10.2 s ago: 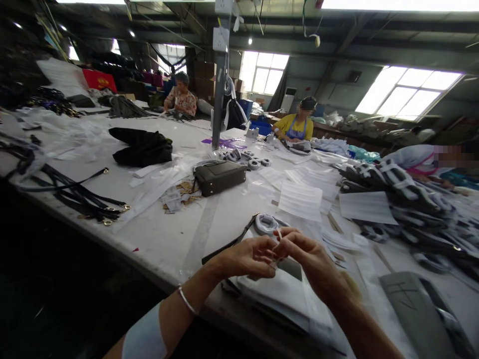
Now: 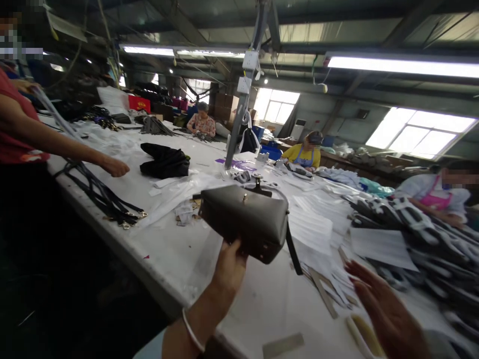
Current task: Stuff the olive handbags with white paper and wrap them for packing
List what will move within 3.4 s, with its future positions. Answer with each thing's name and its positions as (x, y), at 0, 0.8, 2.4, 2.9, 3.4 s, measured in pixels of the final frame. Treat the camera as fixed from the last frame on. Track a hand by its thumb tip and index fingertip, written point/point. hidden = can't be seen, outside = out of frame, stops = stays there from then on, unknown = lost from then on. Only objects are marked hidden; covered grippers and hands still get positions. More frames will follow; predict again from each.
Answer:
olive handbag with gold clasp: (244, 219) (257, 275) hidden hidden (254, 285)
large white wrapping sheet: (382, 247) (382, 247) hidden (284, 270) (260, 277)
left hand: (242, 233)/(239, 225) (243, 288)/(251, 279) unknown
right hand: (343, 282)/(339, 260) (276, 315)/(265, 284) unknown

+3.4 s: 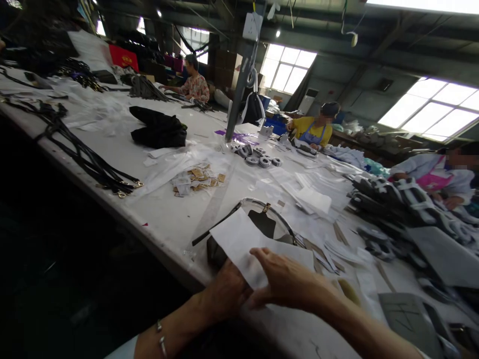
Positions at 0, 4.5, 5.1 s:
olive handbag with gold clasp: (251, 254) (253, 237) (255, 253)
large white wrapping sheet: (258, 251) (249, 241) (258, 258)
left hand: (257, 292)/(266, 269) (260, 244)/(256, 243) (256, 237)/(255, 230)
right hand: (253, 312)/(250, 257) (262, 243)/(260, 246) (262, 233)/(259, 239)

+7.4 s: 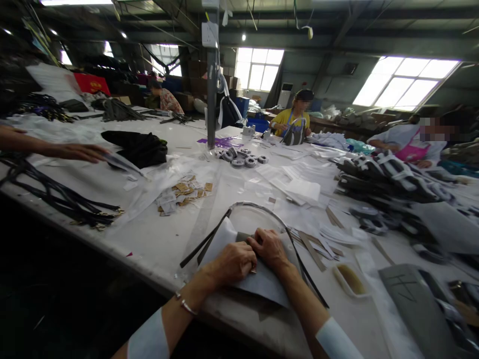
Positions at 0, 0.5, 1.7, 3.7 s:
left hand: (253, 262)/(254, 269) (255, 296)/(261, 269) (251, 285)/(258, 275) unknown
right hand: (250, 238)/(256, 242) (256, 250)/(257, 253) (255, 263)/(251, 272) (275, 224)/(272, 218)

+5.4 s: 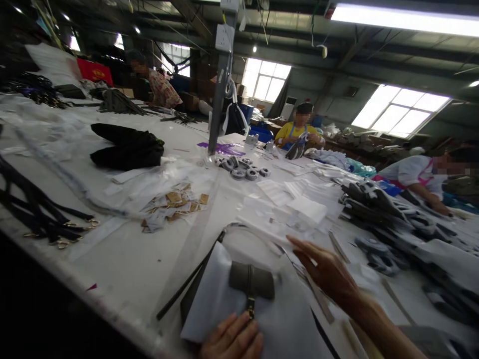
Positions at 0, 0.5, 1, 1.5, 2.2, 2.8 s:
folded white paper pad: hidden (239, 311) (248, 319) stops
left hand: (250, 345)/(260, 337) outside/(266, 345) outside (241, 329)/(250, 309) (245, 349)/(252, 341) (241, 339)/(257, 315)
right hand: (297, 251)/(287, 238) (284, 338)/(259, 317) (276, 346)/(253, 328) (282, 344)/(254, 316) (280, 351)/(254, 317) (262, 341)/(254, 312)

